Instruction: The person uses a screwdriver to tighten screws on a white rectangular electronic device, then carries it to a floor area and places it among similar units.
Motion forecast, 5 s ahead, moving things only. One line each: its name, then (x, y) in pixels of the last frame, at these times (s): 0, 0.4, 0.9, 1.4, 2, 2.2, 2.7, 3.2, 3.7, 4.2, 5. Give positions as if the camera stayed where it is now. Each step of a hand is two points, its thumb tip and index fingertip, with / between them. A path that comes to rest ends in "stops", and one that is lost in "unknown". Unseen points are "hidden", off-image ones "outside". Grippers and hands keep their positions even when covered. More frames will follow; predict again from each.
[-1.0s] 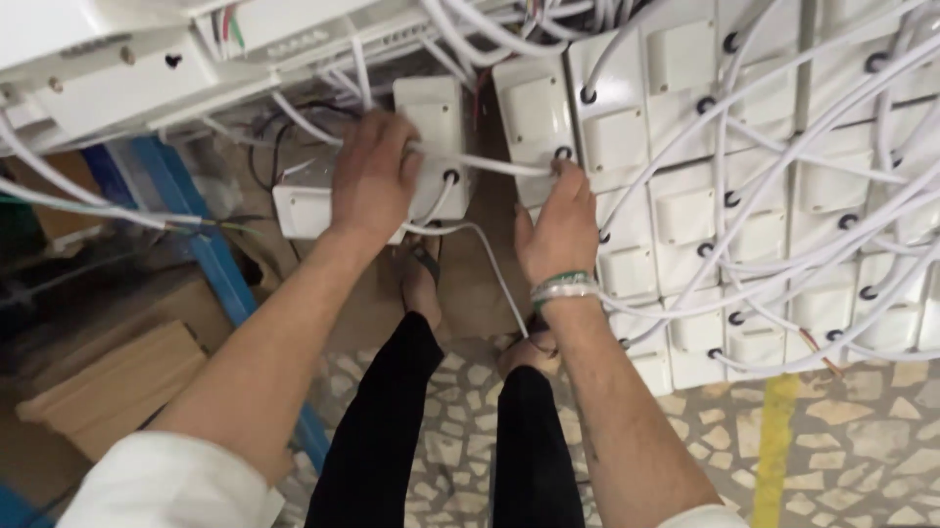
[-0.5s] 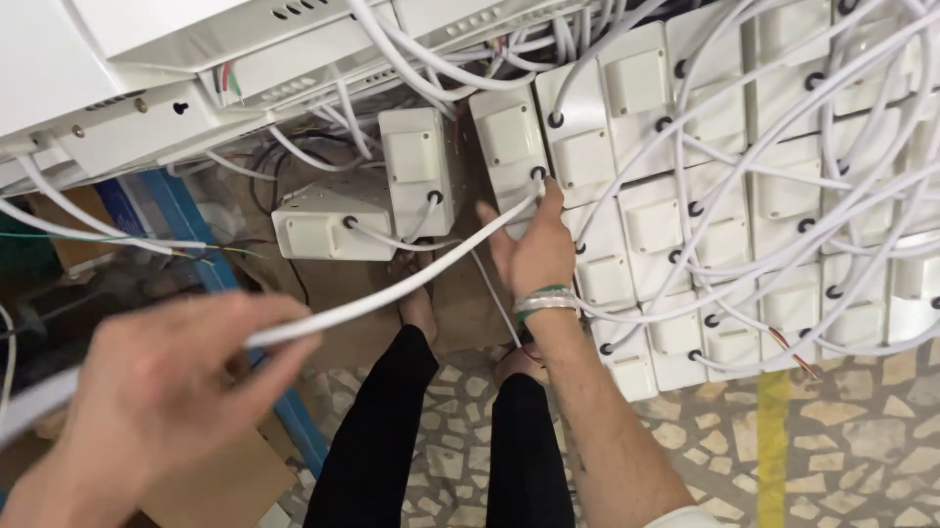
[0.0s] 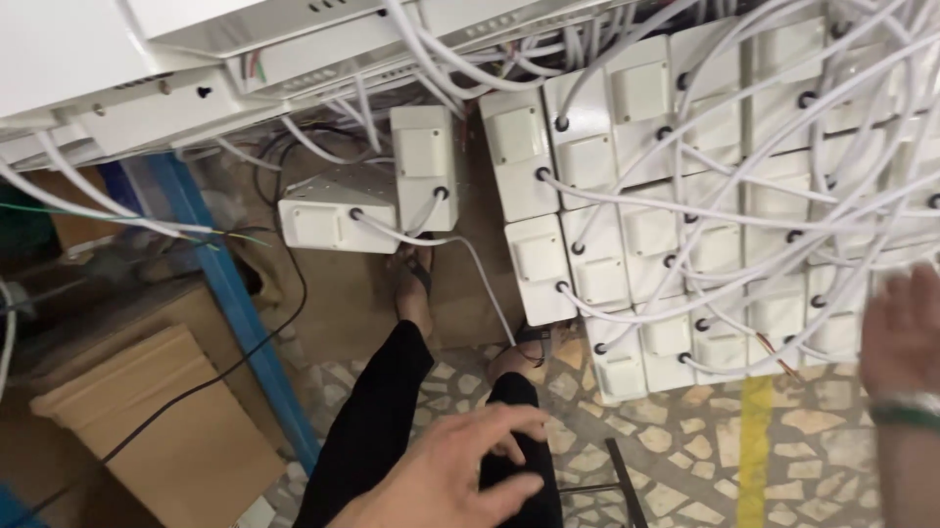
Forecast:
white rectangular device with cable: (338, 220) (369, 204) (364, 228) (460, 327) (583, 338) (586, 327) (572, 347) (598, 371) stops
white rectangular device with cable: (425, 167) (425, 167) (425, 167) (425, 167) (425, 167) (425, 167) (425, 167) (425, 167) (458, 205) (432, 199) (417, 247)
left hand: (527, 482)/(537, 420) (380, 256)/(388, 194) (364, 257)/(382, 214) (450, 358)/(479, 331) (599, 357)/(619, 345) (603, 349)/(629, 341) (580, 366)/(614, 360) (575, 368)/(589, 337) (490, 207)/(436, 182) (480, 222)/(432, 197) (432, 246)/(406, 227)
right hand: (919, 305)/(911, 289) (514, 354)/(534, 335) (422, 304)/(433, 308) (515, 444)/(510, 449) (614, 476)/(597, 476) (621, 475)/(603, 473) (611, 480)/(601, 465) (516, 372)/(518, 360) (526, 380)/(539, 352) (502, 358)/(512, 333) (446, 294)/(466, 248)

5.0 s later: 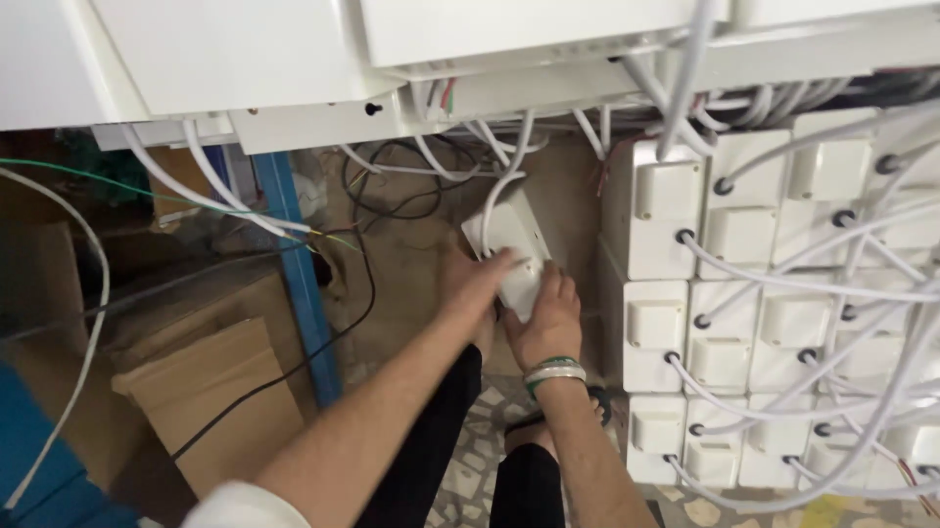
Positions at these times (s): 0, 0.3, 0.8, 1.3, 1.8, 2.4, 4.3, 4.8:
white rectangular device with cable: (511, 252) (527, 251) (557, 218) (569, 227) (588, 222) (588, 222) hidden hidden
left hand: (516, 249)/(489, 213) (558, 247)/(497, 234) (584, 213)/(533, 195) (575, 229)/(525, 192) (505, 368)/(487, 349) outside/(486, 469) unknown
right hand: (510, 312)/(555, 262) (530, 311)/(573, 294) (559, 279)/(565, 288) (574, 300)/(569, 307) (576, 513)/(571, 502) outside unknown

